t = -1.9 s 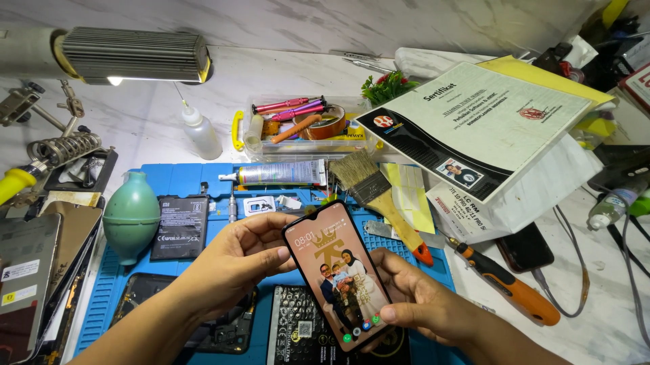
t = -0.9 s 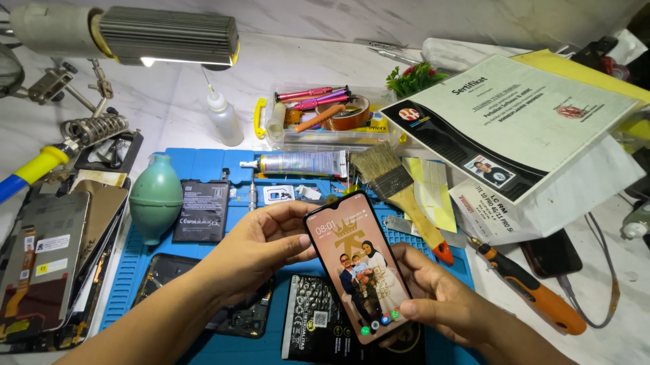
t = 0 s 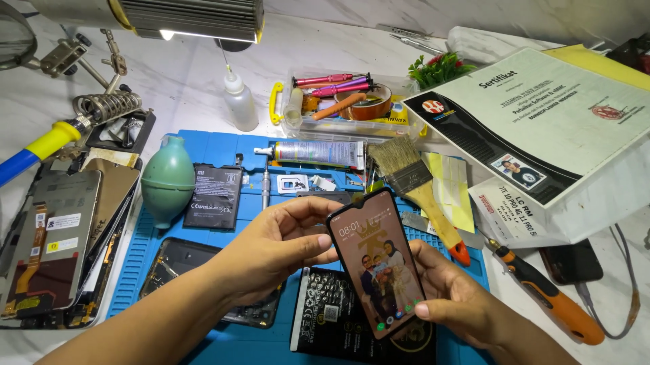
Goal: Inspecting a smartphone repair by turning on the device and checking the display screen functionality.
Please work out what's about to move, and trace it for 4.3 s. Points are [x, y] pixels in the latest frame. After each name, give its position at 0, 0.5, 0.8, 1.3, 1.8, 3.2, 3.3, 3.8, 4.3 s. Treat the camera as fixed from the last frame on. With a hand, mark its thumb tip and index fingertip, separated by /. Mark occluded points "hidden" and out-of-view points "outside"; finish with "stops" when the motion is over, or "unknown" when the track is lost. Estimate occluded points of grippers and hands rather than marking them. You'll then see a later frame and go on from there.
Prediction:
black smartphone with lit screen: [376, 265] [376, 261] [376, 258] [372, 249] stops
left hand: [330, 240]/[343, 214] [326, 226]/[342, 208] [326, 223]/[340, 207] [322, 214]/[331, 198] [321, 212]/[329, 194] stops
right hand: [418, 304]/[391, 252] [418, 296]/[392, 247] [420, 289]/[390, 251] [415, 283]/[388, 252] [415, 279]/[383, 248] [420, 265]/[384, 254] stops

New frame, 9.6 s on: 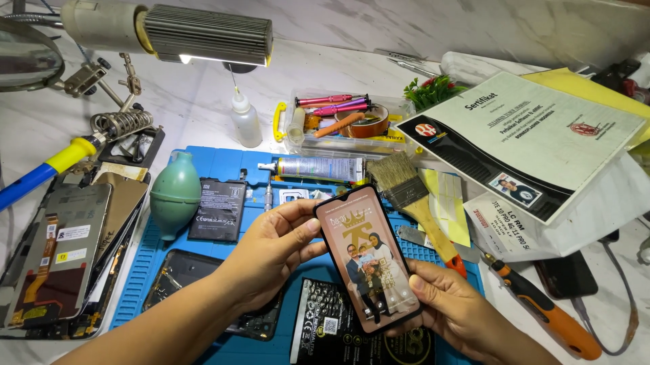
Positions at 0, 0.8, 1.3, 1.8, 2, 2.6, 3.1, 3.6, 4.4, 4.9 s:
left hand: [318, 223]/[328, 206] [317, 224]/[328, 206] [318, 224]/[327, 209] [318, 225]/[327, 212] [319, 226]/[326, 208] [320, 228]/[326, 210] [319, 229]/[327, 211] [318, 233]/[329, 209] [323, 236]/[332, 213] [324, 238]/[331, 213]
right hand: [410, 279]/[380, 265] [410, 279]/[381, 266] [411, 282]/[379, 265] [410, 282]/[380, 270] [410, 281]/[379, 264] [413, 282]/[383, 264] [396, 330]/[380, 272] [385, 325]/[379, 272] [386, 325]/[383, 272] [397, 314]/[383, 274]

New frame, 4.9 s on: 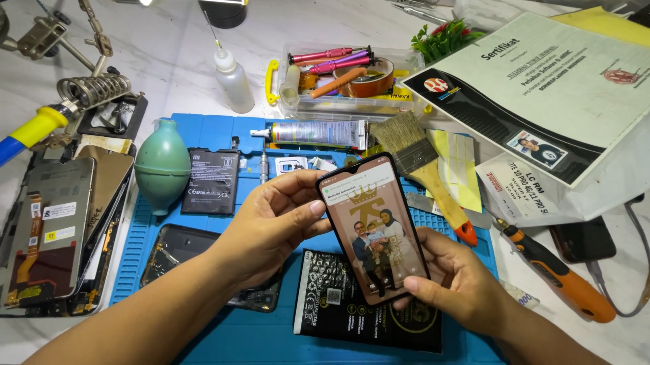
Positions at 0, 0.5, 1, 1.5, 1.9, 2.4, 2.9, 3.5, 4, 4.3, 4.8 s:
left hand: [322, 208]/[330, 181] [317, 206]/[329, 180] [317, 205]/[330, 179] [321, 206]/[331, 180] [331, 222]/[342, 192] [330, 217]/[341, 190] [331, 216]/[340, 189] [329, 219]/[341, 191] [335, 222]/[343, 192] stops
right hand: [402, 286]/[388, 244] [395, 296]/[388, 243] [397, 298]/[387, 246] [402, 290]/[388, 240] [412, 255]/[382, 238] [411, 264]/[385, 238] [382, 299]/[392, 219] [388, 294]/[398, 218] [390, 296]/[398, 221] [383, 301]/[395, 220] [402, 281]/[394, 221]

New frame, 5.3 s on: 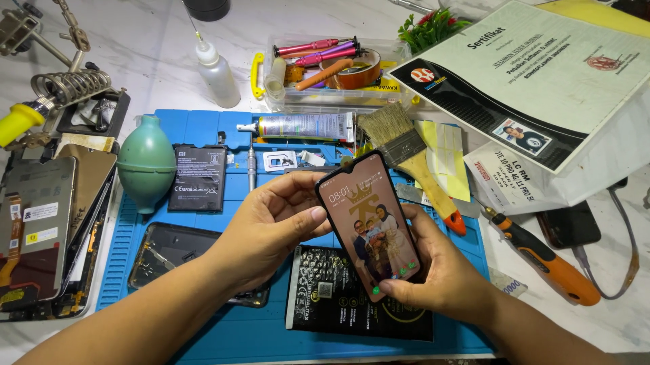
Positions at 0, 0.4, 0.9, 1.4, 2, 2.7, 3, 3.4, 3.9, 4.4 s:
right hand: [381, 286]/[381, 212] [377, 291]/[382, 212] [396, 280]/[382, 216] [398, 282]/[381, 220] [401, 269]/[379, 219] [400, 268]/[378, 215] [402, 270]/[380, 214] stops

